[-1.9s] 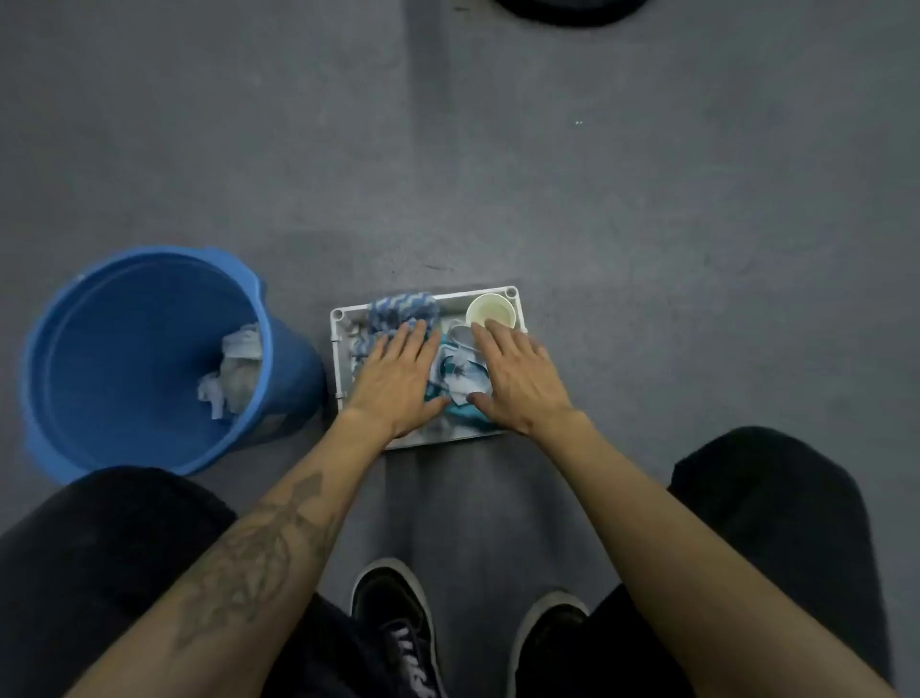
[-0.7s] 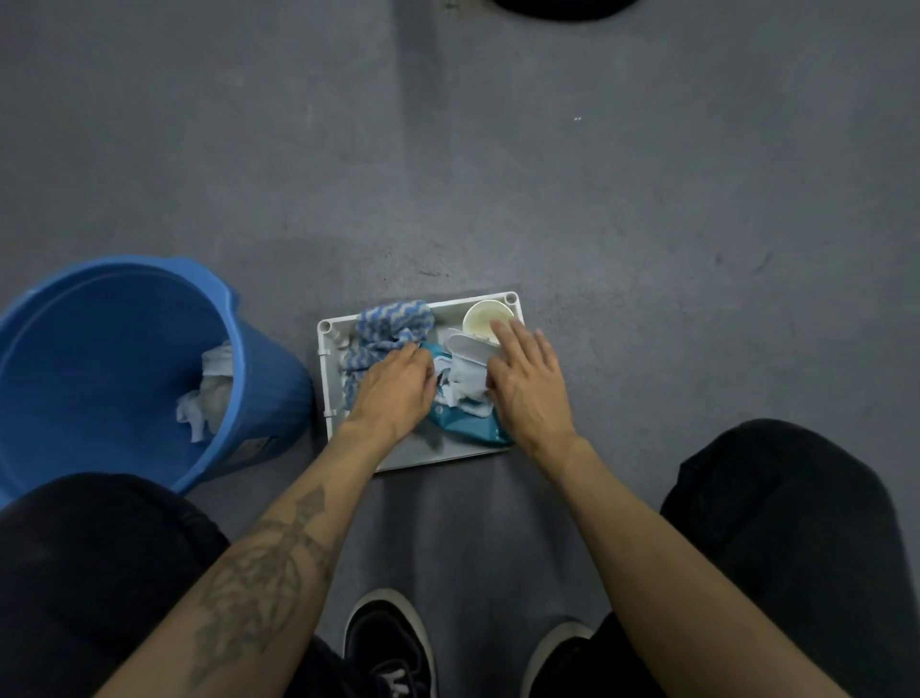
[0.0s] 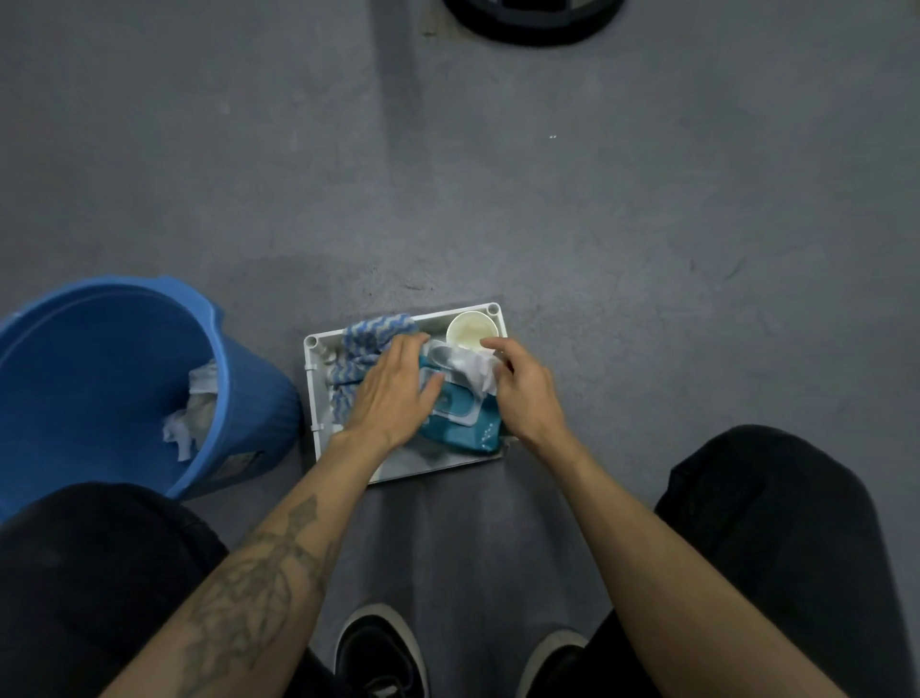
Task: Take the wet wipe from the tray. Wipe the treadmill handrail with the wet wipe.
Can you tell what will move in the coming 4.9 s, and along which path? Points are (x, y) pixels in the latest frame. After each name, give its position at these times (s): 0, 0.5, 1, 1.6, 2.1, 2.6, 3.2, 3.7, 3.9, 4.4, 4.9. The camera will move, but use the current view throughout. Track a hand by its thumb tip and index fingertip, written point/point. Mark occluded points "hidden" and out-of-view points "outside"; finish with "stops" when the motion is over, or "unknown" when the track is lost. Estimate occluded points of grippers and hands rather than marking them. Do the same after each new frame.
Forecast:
white wet wipe: (469, 366) (472, 373) (488, 376) (468, 382) (478, 382) (475, 382) (477, 373) (476, 380) (477, 377) (493, 364) (726, 312)
left hand: (441, 371)/(428, 336) (456, 374)/(445, 372) (442, 372)/(439, 375) (447, 375)/(440, 357) (414, 368)/(429, 356) (398, 388)/(424, 375) (437, 385)/(439, 365) (450, 387)/(443, 336) (456, 390)/(449, 332) (476, 400)/(461, 321) (586, 446)/(550, 240)
right hand: (501, 364)/(483, 347) (482, 365)/(489, 371) (527, 355)/(515, 365) (481, 376)/(485, 361) (520, 379)/(536, 358) (523, 365)/(513, 357) (501, 369)/(512, 328) (523, 403)/(512, 361) (518, 411)/(511, 353) (497, 408)/(520, 342) (718, 485)/(759, 302)

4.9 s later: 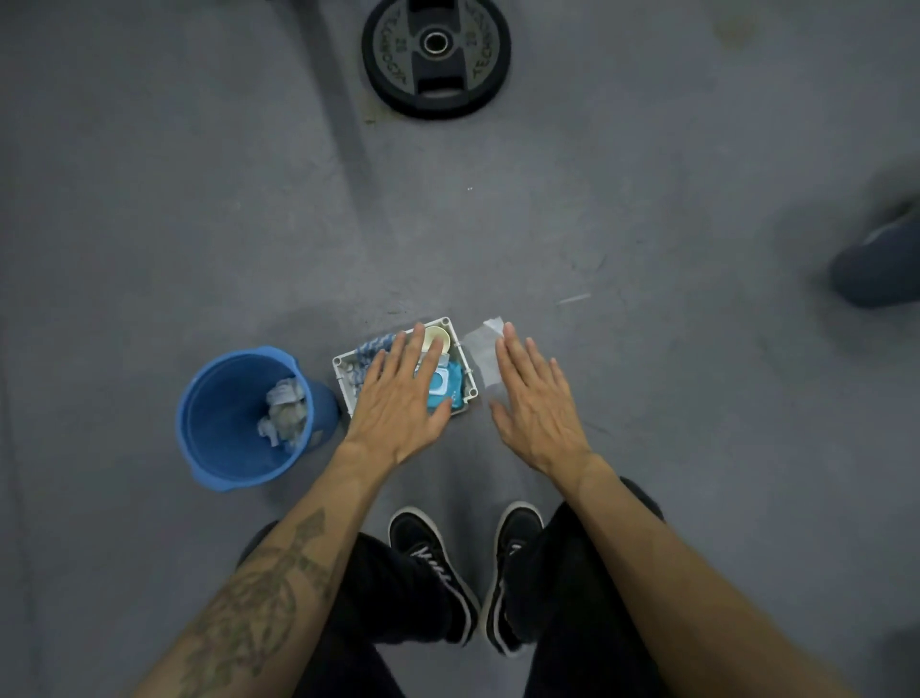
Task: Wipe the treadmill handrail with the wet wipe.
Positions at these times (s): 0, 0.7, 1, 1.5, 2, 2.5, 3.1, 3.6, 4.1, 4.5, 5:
white wet wipe: (486, 351) outside outside hidden hidden hidden hidden hidden hidden hidden hidden
left hand: (448, 397)/(434, 333) (791, 464)/(838, 251) outside unknown
right hand: (496, 402)/(505, 342) (910, 544)/outside outside unknown

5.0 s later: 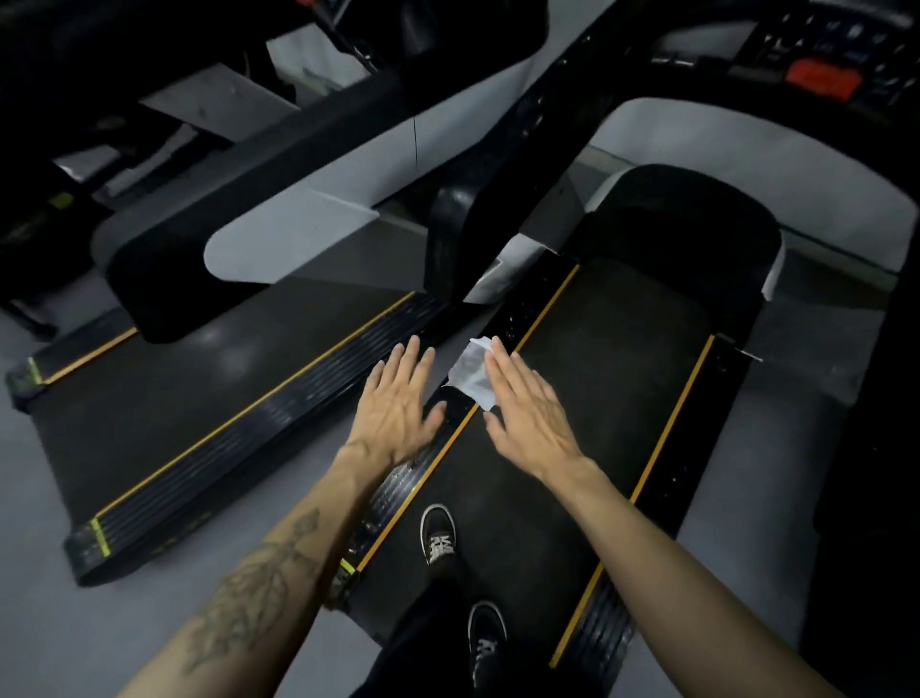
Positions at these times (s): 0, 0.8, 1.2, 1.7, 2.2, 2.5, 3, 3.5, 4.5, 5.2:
white wet wipe: (473, 371) (445, 240) (457, 214) (448, 223) (442, 241) (442, 226) (444, 235) (443, 246) (446, 268) (436, 261)
left hand: (444, 398)/(424, 345) (431, 270)/(414, 229) (460, 226)/(434, 210) (471, 230)/(442, 221) (459, 236)/(428, 241) (458, 228)/(435, 226) (457, 233)/(430, 234) (459, 237)/(435, 238) (460, 257)/(438, 263) (457, 237)/(429, 238)
right hand: (488, 411)/(495, 348) (465, 272)/(463, 218) (484, 226)/(465, 186) (473, 235)/(448, 199) (488, 226)/(458, 186) (484, 226)/(456, 194) (488, 227)/(457, 192) (489, 235)/(458, 194) stops

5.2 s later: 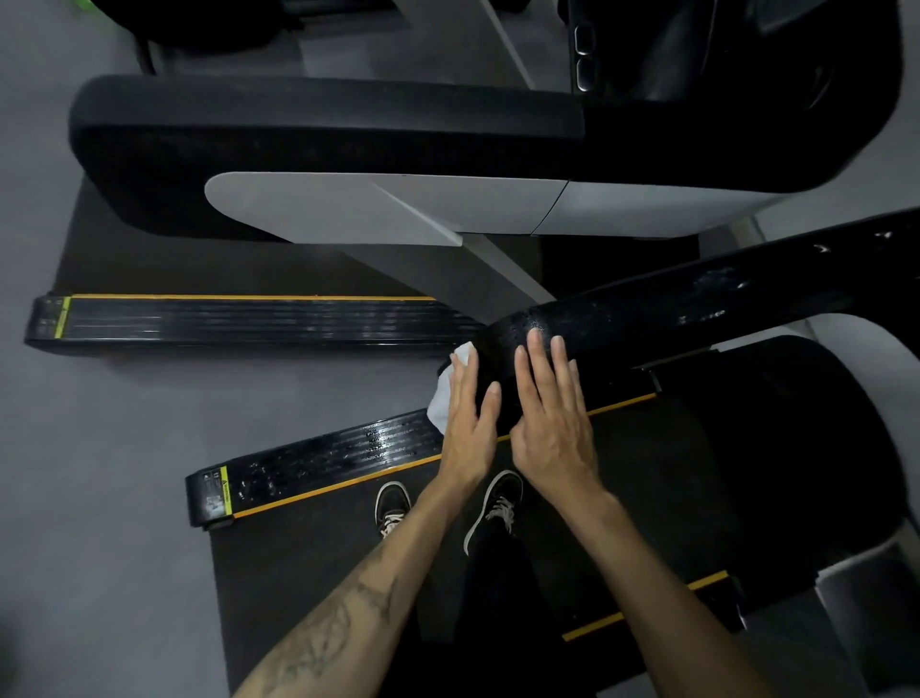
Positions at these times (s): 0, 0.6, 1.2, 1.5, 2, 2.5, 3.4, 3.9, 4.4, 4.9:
white wet wipe: (451, 390) (455, 388) (474, 367) (454, 379) (469, 361) (480, 363) (503, 348) (523, 350) (534, 361) (537, 359)
left hand: (496, 385)/(470, 351) (495, 386)/(472, 355) (521, 391)/(501, 344) (493, 382)/(465, 350) (505, 367)/(486, 328) (532, 374)/(502, 332) (483, 369)/(493, 351) (477, 368)/(494, 357) (467, 369)/(487, 366) (465, 363)/(478, 352)
right hand: (534, 415)/(530, 344) (532, 415)/(531, 345) (547, 402)/(545, 339) (548, 411)/(549, 339) (552, 412)/(550, 339) (548, 394)/(547, 340) (537, 407)/(538, 348) (536, 407)/(538, 345) (537, 402)/(532, 351) (540, 400)/(542, 350)

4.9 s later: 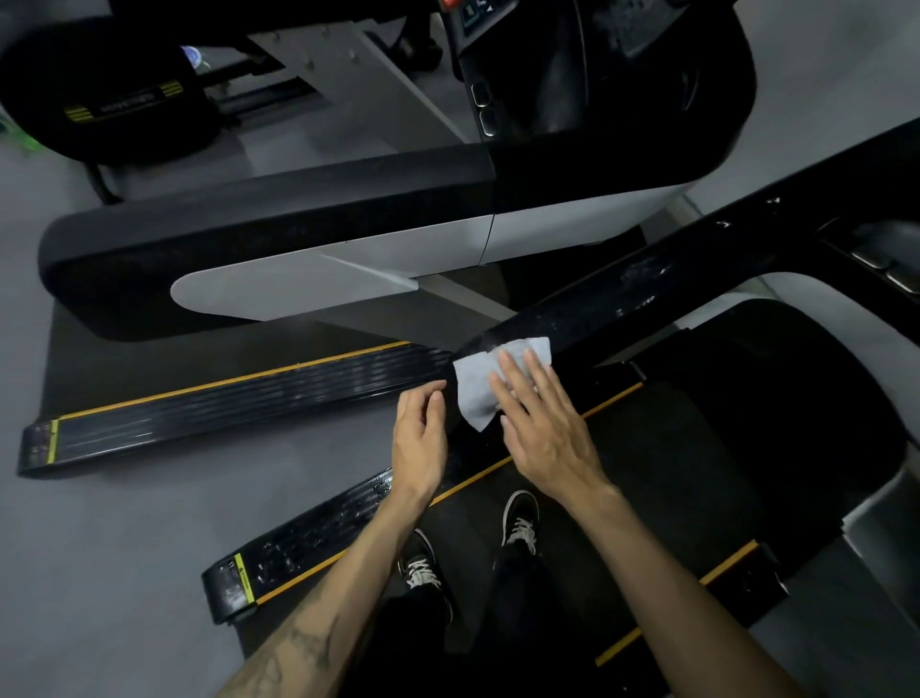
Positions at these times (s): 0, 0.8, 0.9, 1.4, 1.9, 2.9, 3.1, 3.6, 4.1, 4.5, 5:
white wet wipe: (499, 377) (496, 350) (494, 363) (501, 364) (519, 367) (534, 350) (533, 331) (530, 326) (540, 311) (486, 332) (519, 321)
left hand: (436, 395)/(445, 383) (443, 385)/(454, 371) (445, 380)/(451, 362) (444, 373)/(456, 357) (454, 360)/(464, 344) (483, 376)/(464, 341) (484, 378)/(465, 342) (481, 379)/(456, 344) (481, 379)/(449, 353) (440, 394)/(438, 373) (479, 358)/(478, 332)
right hand: (511, 413)/(501, 367) (481, 382)/(488, 338) (491, 397)/(490, 356) (487, 403)/(479, 357) (515, 406)/(506, 358) (531, 391)/(524, 341) (519, 377)/(520, 316) (511, 357)/(513, 313) (519, 335)/(523, 303) (454, 369)/(456, 356) (512, 366)/(502, 321)

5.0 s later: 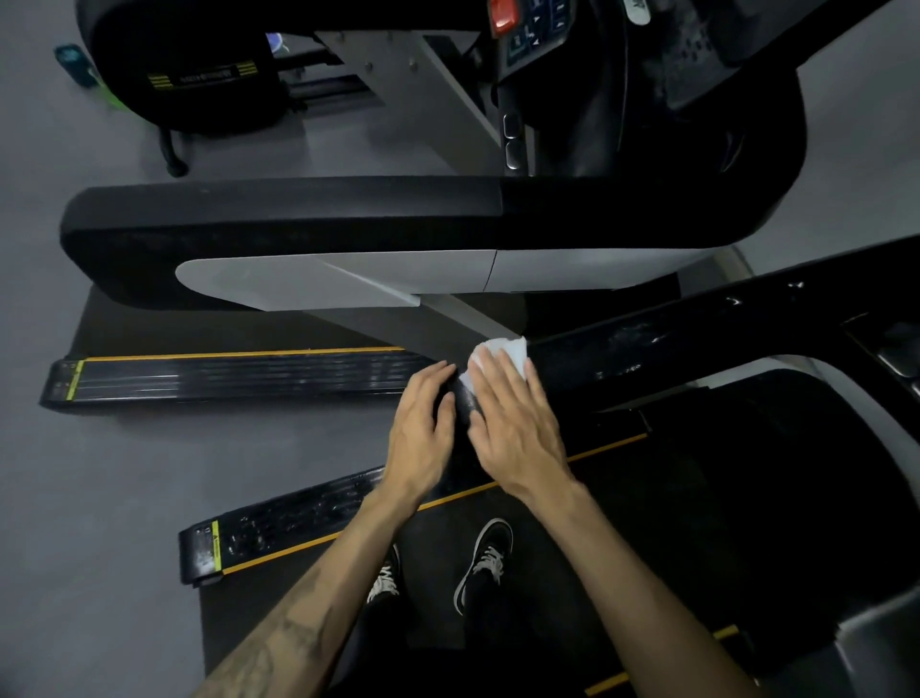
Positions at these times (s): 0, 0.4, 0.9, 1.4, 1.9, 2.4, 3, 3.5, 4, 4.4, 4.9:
white wet wipe: (494, 366) (526, 359) (540, 367) (556, 373) (570, 363) (575, 357) (559, 350) (563, 335) (584, 336) (600, 350) (611, 355)
left hand: (446, 395)/(452, 368) (469, 395)/(472, 364) (496, 368)/(496, 342) (504, 376)/(499, 347) (514, 364)/(500, 337) (511, 362)/(497, 342) (511, 362)/(496, 343) (508, 363)/(495, 345) (508, 363)/(496, 348) (509, 362)/(495, 348) (537, 352)/(512, 340)
right hand: (478, 410)/(479, 361) (499, 394)/(511, 347) (512, 406)/(521, 357) (529, 417)/(538, 365) (538, 405)/(550, 354) (540, 395)/(555, 348) (530, 384)/(536, 345) (542, 346)/(531, 341) (556, 352)/(543, 323) (579, 382)/(580, 335) (595, 390)/(598, 341)

